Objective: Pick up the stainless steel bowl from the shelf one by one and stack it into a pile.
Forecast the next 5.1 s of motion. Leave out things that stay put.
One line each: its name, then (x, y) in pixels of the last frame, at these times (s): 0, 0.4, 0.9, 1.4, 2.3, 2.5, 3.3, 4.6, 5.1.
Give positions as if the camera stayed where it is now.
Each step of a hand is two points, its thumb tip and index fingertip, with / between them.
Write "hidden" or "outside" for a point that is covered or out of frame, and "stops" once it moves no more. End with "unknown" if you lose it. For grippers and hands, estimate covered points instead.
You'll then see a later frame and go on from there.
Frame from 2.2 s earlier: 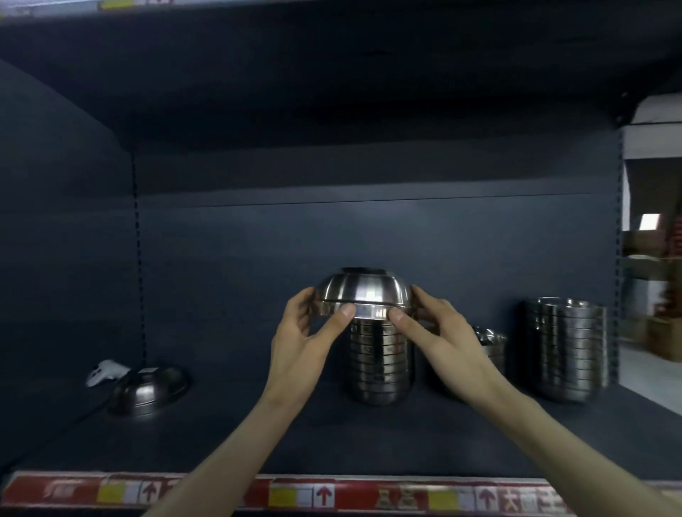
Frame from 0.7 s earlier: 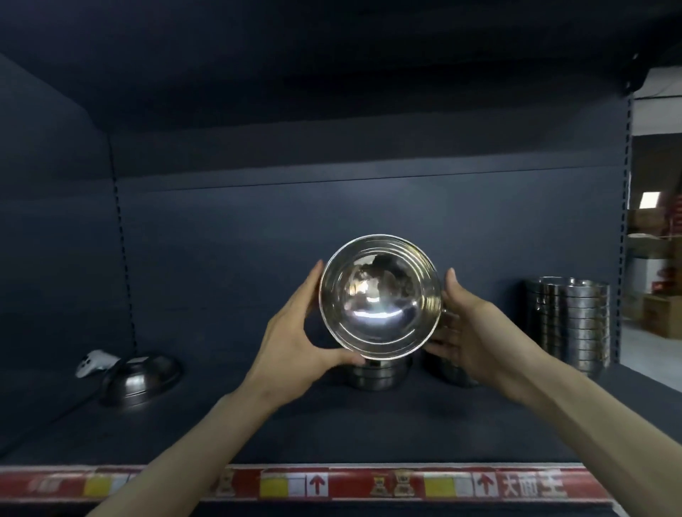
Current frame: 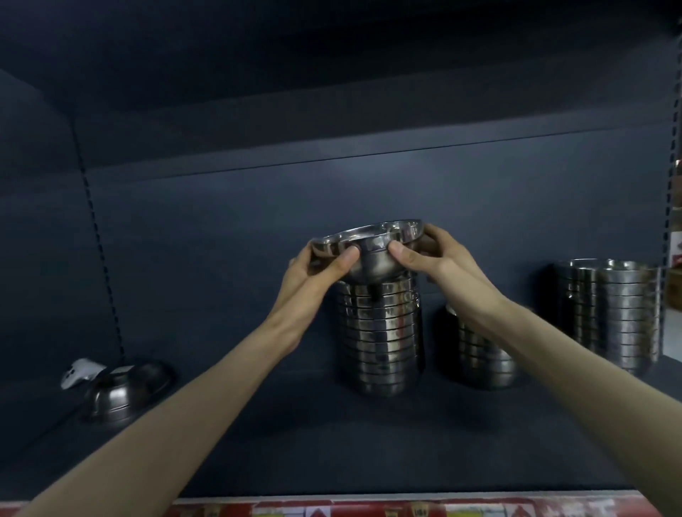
stainless steel bowl: (369, 249) (371, 250) (375, 276) (375, 275) (388, 270) stops
stainless steel bowl: (128, 391) (128, 391) (128, 391) (128, 391) (128, 391) (128, 391) (128, 391) (124, 386) (115, 365)
left hand: (357, 247)/(350, 249) (362, 257)/(352, 244) (365, 287)/(361, 277) (365, 286)/(360, 278) (278, 366)/(270, 343) (239, 383)/(231, 359) (74, 394)/(40, 391) (115, 393)/(103, 381) (92, 380)/(65, 361)
right hand: (387, 250)/(398, 226) (386, 254)/(394, 235) (388, 284)/(401, 268) (387, 277)/(413, 265) (340, 344)/(332, 340) (295, 362)/(288, 358) (147, 385)/(165, 370) (107, 417)/(132, 389) (113, 382)/(150, 354)

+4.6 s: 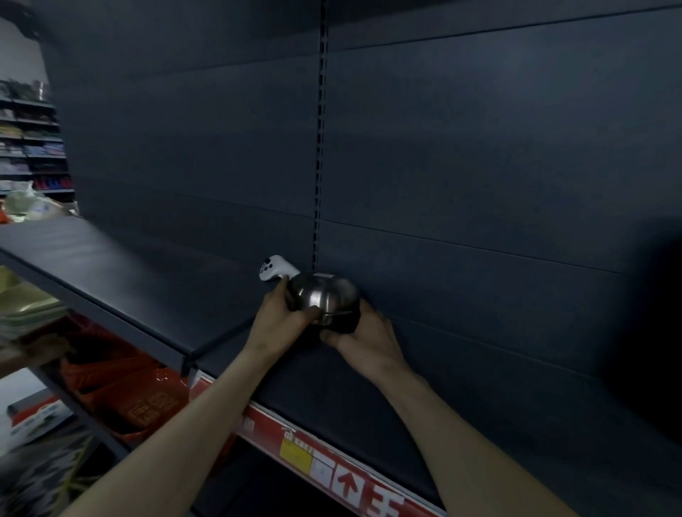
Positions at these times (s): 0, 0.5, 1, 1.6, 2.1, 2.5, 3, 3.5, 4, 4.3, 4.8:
stainless steel bowl: (323, 300) (322, 275) (312, 250) (531, 191) outside outside outside outside outside outside outside
left hand: (323, 308)/(306, 288) (309, 286)/(283, 256) (302, 260)/(252, 230) (554, 227)/(449, 144) outside unknown
right hand: (319, 334)/(334, 307) (331, 297)/(362, 276) (328, 270)/(363, 243) (658, 227)/(670, 175) unknown

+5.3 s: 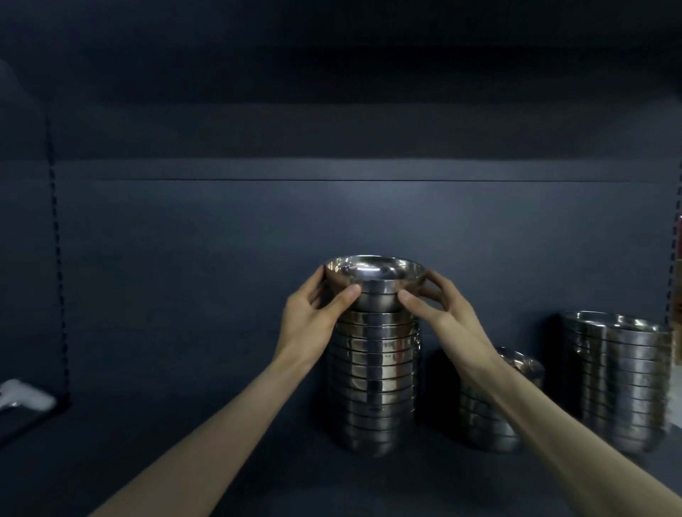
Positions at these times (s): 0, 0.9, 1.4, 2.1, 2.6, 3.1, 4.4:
stainless steel bowl: (375, 280) (375, 299) stops
short stack of steel bowls: (499, 401) (499, 401) (499, 401) (499, 401) (500, 397) (483, 399) (475, 401)
left hand: (361, 289)/(344, 263) (358, 322)/(341, 292) (357, 381)/(325, 339) (468, 473)/(437, 419) (508, 467)/(494, 424) (505, 474)/(456, 414) (532, 475)/(497, 415)
right hand: (401, 294)/(417, 266) (399, 331)/(419, 303) (418, 386)/(429, 351) (520, 419)/(548, 387) (517, 415)/(535, 390) (501, 424)/(504, 390) (531, 419)/(536, 402)

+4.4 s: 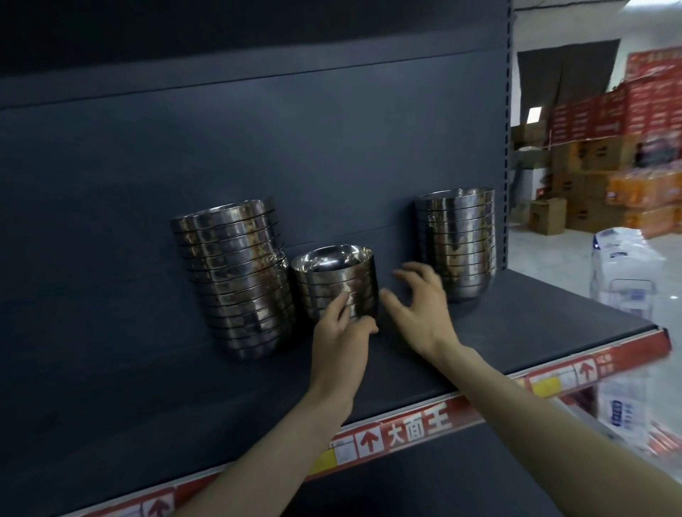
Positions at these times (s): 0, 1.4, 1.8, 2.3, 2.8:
medium-height stack of steel bowls: (457, 244) (435, 246) (411, 250) stops
left hand: (372, 332)/(352, 295) (462, 304)/(435, 285) (444, 301)/(406, 288) (443, 311)/(408, 290) (279, 338)/(286, 330)
right hand: (382, 291)/(393, 277) (455, 270)/(464, 255) (442, 282)/(444, 261) (447, 278)/(444, 260) (415, 292)/(426, 310)

